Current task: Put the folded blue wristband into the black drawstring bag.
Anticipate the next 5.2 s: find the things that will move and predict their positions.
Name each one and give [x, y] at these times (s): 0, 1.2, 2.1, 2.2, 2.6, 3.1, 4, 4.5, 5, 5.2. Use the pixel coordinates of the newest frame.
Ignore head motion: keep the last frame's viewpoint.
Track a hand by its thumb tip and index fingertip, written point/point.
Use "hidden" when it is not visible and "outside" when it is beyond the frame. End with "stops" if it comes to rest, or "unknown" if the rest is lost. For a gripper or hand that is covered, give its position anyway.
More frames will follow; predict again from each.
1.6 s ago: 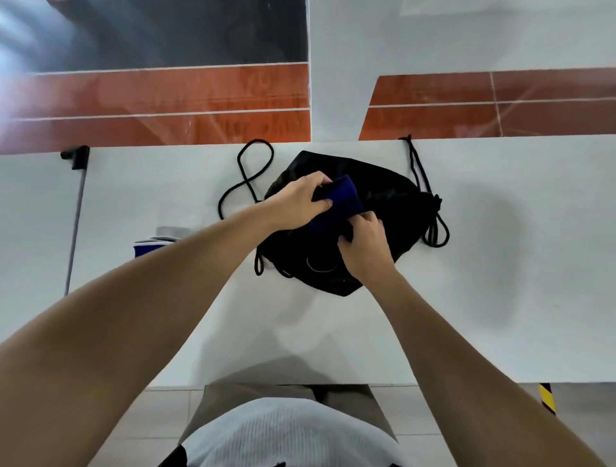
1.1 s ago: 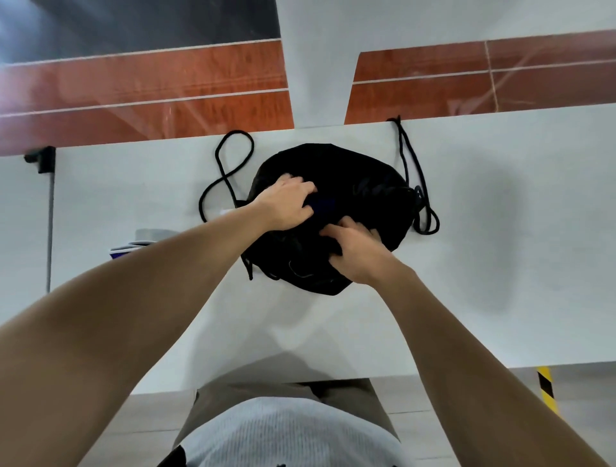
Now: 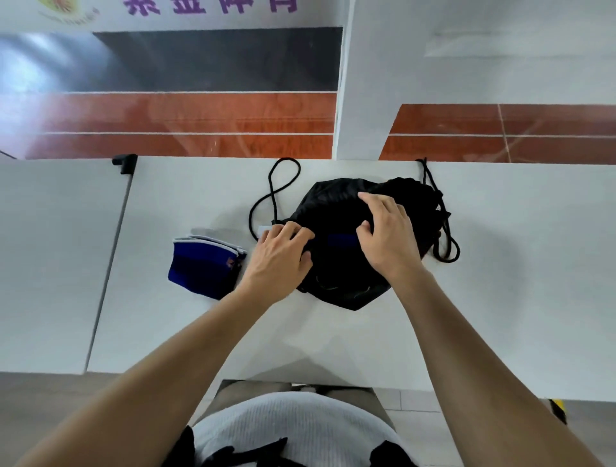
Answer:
black drawstring bag: [354, 241] [355, 236] [355, 236] [355, 236] [353, 246] [353, 240] [361, 239] [357, 233] [379, 237] [368, 239]
folded blue wristband with white trim: [206, 266] [183, 289] [340, 250] [362, 248] [392, 219] [387, 228] [407, 233] [378, 220] hidden hidden
left hand: [302, 252]/[305, 235] [201, 309]/[199, 261] [330, 278]/[326, 218] [335, 260]/[323, 210] [340, 262]/[343, 248] [338, 251]/[338, 252] [368, 256]/[379, 234] [386, 252]/[387, 235] [326, 252]/[308, 226] [287, 266]/[281, 258]
right hand: [362, 225]/[359, 195] [215, 286]/[239, 269] [357, 251]/[360, 238] [379, 246]/[380, 236] [393, 221]/[388, 219] [393, 217]/[390, 214] [418, 227]/[435, 207] [450, 196]/[452, 205] [468, 190]/[471, 199] [477, 190]/[475, 204]

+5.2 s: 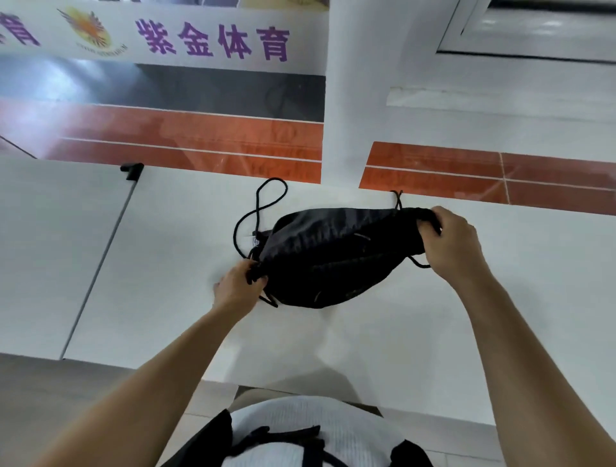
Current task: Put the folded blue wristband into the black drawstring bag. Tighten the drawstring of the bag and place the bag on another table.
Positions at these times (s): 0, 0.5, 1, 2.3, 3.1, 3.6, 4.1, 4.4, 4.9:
black drawstring bag: [335, 255] [312, 268] [303, 300] [304, 290] [203, 298] outside outside outside outside
left hand: [262, 274]/[257, 266] [200, 203]/[168, 235] [172, 210]/[178, 226] [240, 286]/[250, 250] [103, 318]/[115, 312] outside outside unknown
right hand: [425, 218]/[424, 231] [442, 237]/[441, 253] [475, 264]/[466, 279] [350, 261]/[346, 253] [250, 235]/[245, 231] outside outside outside outside

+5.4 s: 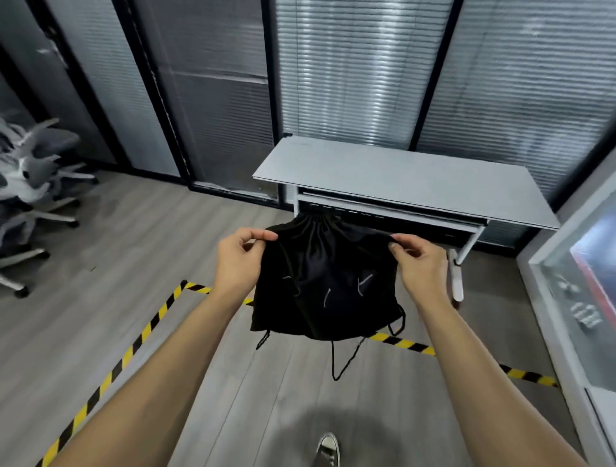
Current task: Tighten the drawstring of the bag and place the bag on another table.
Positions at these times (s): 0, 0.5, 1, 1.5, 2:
black drawstring bag: [325, 277] [316, 136] [325, 69] [343, 61] [335, 119]
left hand: [262, 233]/[276, 231] [277, 118]/[286, 107] [296, 51]/[302, 39] [318, 50]/[323, 41] [315, 103]/[323, 98]
right hand: [390, 238]/[387, 232] [352, 114]/[350, 107] [357, 50]/[356, 45] [370, 50]/[370, 47] [364, 109]/[363, 107]

